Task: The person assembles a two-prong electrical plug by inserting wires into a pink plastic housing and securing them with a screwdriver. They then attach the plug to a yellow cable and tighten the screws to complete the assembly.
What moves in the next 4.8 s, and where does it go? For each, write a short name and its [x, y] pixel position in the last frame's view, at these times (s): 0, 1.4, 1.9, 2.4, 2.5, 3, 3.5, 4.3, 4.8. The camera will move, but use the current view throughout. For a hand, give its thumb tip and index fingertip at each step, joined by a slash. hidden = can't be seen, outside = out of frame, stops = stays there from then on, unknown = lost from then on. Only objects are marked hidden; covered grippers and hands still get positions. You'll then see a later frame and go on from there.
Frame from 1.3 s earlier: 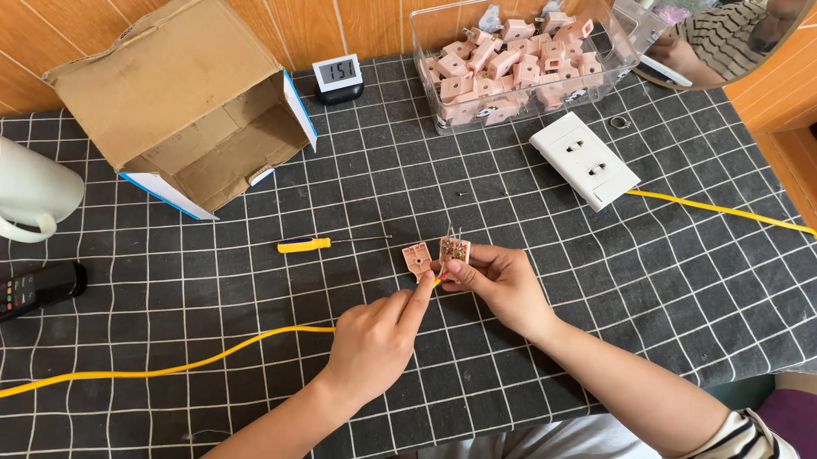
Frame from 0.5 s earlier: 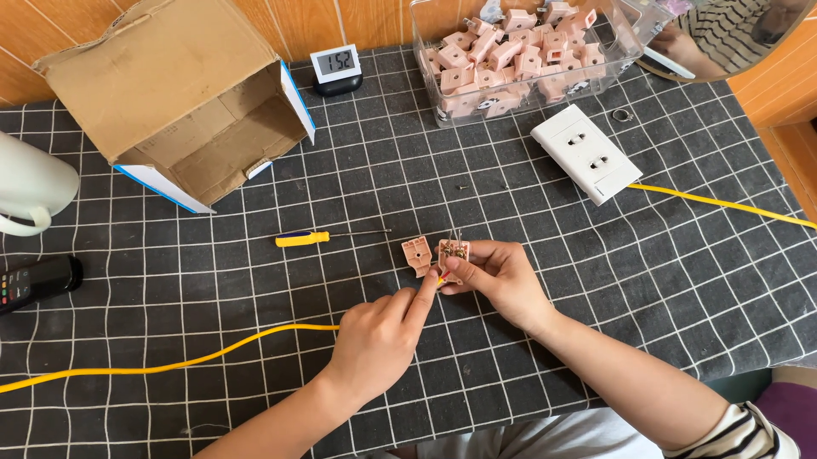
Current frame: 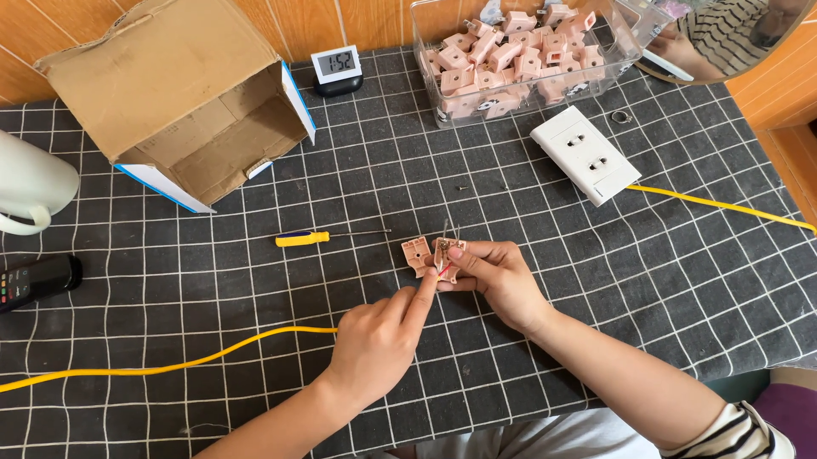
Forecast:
yellow cable: [262, 335] [267, 334] [270, 336] [269, 332] [268, 335] [269, 341] [275, 327] [206, 364] [212, 365]
left hand: [398, 303]/[434, 269] [410, 309]/[440, 285] [415, 306]/[441, 281] [417, 303]/[438, 280] [419, 301]/[438, 281] [424, 311]/[440, 290] [435, 297]/[443, 290] [427, 229]/[429, 221] [416, 270]/[424, 237]
right hand: [453, 250]/[442, 274] [451, 257]/[431, 259] [456, 254]/[438, 243] [455, 251]/[436, 240] [453, 252]/[433, 243] [456, 256]/[435, 243] [449, 254]/[428, 251] [438, 260]/[422, 265] [438, 261]/[422, 264]

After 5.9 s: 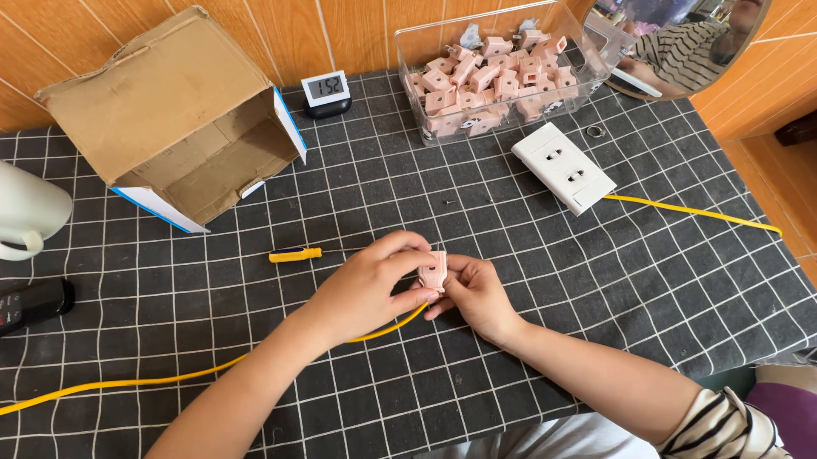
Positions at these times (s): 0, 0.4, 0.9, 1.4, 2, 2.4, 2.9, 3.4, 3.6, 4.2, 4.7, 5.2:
pink plug body with prongs: [435, 274] [436, 270] [440, 268] [436, 273] [434, 281] [435, 266] [428, 270] [412, 262] [412, 262] [417, 267] [423, 273] [427, 277]
pink plug cover: [431, 270] [434, 265] [441, 263] [438, 270] [437, 280] [434, 266] [427, 271] [411, 265] [411, 266] [416, 269] [422, 278] [425, 279]
yellow cable: [223, 367] [234, 357] [238, 356] [198, 374] [189, 377] [249, 344] [235, 353] [224, 356] stops
left hand: [429, 297]/[433, 269] [425, 287]/[434, 273] [425, 293]/[438, 269] [424, 268]/[431, 255] [421, 197]/[423, 199] [425, 282]/[433, 275] [431, 280]/[413, 243] [414, 262]/[412, 250] [414, 263]/[410, 249] [421, 269]/[417, 255] [427, 278]/[419, 261] [431, 282]/[424, 262]
right hand: [427, 266]/[414, 268] [442, 275]/[417, 259] [424, 274]/[416, 266] [426, 283]/[415, 273] [422, 299]/[414, 269] [421, 290]/[419, 254] [422, 295]/[422, 239] [462, 237]/[489, 195] [451, 252]/[463, 213] [458, 245]/[461, 238] [435, 264]/[430, 273] [443, 265]/[429, 284]

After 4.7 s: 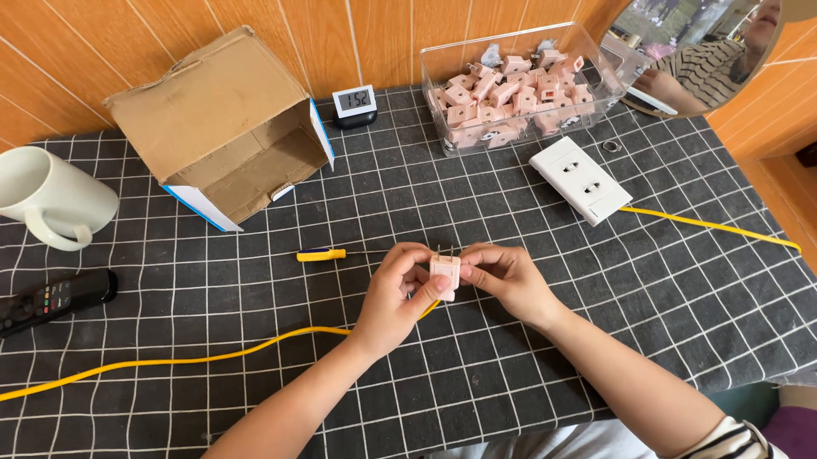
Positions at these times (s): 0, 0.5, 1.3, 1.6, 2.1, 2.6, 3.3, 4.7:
pink plug body with prongs: [444, 274] [448, 278] [482, 245] [481, 238] [472, 241] [471, 242] [462, 241] [456, 243]
pink plug cover: [444, 277] [447, 279] [486, 248] [485, 241] [477, 242] [477, 243] [471, 241] [466, 243]
yellow cable: [258, 347] [263, 346] [281, 330] [234, 337] [280, 324] [280, 322] [275, 323] [271, 325]
yellow and blue screwdriver: [336, 254] [336, 254] [342, 245] [368, 227] [408, 267] [415, 280] [413, 271] [411, 264]
small screw: hidden hidden [482, 245] [481, 238] [471, 243] [469, 244] [458, 243] [453, 245]
left hand: [448, 278]/[441, 263] [452, 283]/[445, 264] [324, 258]/[335, 239] [367, 240]/[372, 219] [412, 270]/[415, 259] [419, 280]/[420, 278] [422, 282]/[431, 268] [407, 271]/[402, 263]
right hand: [456, 266]/[450, 275] [463, 266]/[450, 284] [475, 255]/[478, 251] [472, 249]/[479, 247] [465, 253]/[472, 249] [463, 257]/[471, 251] [459, 256]/[469, 247] [452, 261]/[461, 249]

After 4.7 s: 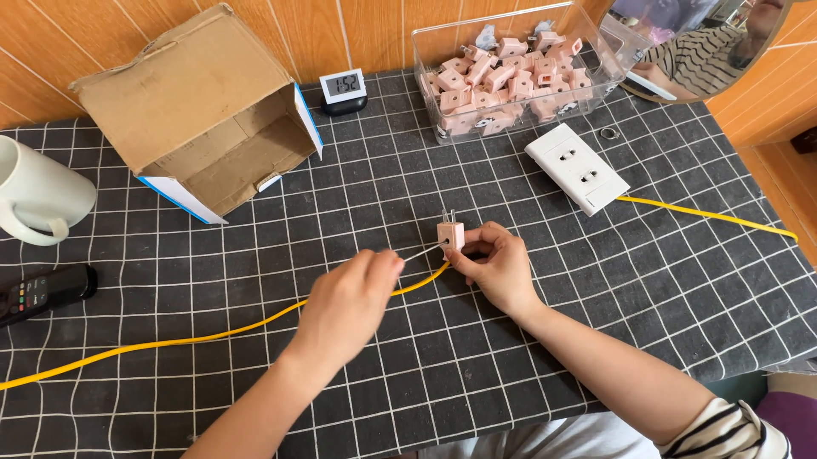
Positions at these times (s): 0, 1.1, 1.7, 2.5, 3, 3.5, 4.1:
pink plug body with prongs: [449, 237] [449, 238] [453, 237] [455, 253] [446, 291] [410, 262] [417, 267]
pink plug cover: [460, 237] [459, 238] [462, 237] [465, 255] [449, 295] [410, 267] hidden
yellow cable: [257, 325] [260, 324] [259, 325] [261, 319] [242, 351] [226, 337] [234, 341]
yellow and blue screwdriver: [401, 261] [397, 261] [402, 261] [339, 244] stops
small screw: [446, 241] [446, 240] [449, 239] [453, 252] [434, 256] [415, 259] hidden
white power strip: [577, 167] [577, 167] [577, 167] [577, 167] [577, 167] [555, 177] [439, 277]
left hand: [397, 269]/[392, 260] [404, 271]/[389, 248] [398, 271]/[403, 258] [469, 355]/[476, 342] [435, 308]/[439, 279] [401, 271]/[398, 251] [427, 280]/[423, 256]
right hand: [445, 256]/[455, 244] [445, 256]/[455, 244] [447, 255]/[457, 244] [460, 265]/[449, 232] [462, 274]/[447, 271] [543, 203]/[577, 161] [450, 320]/[433, 246]

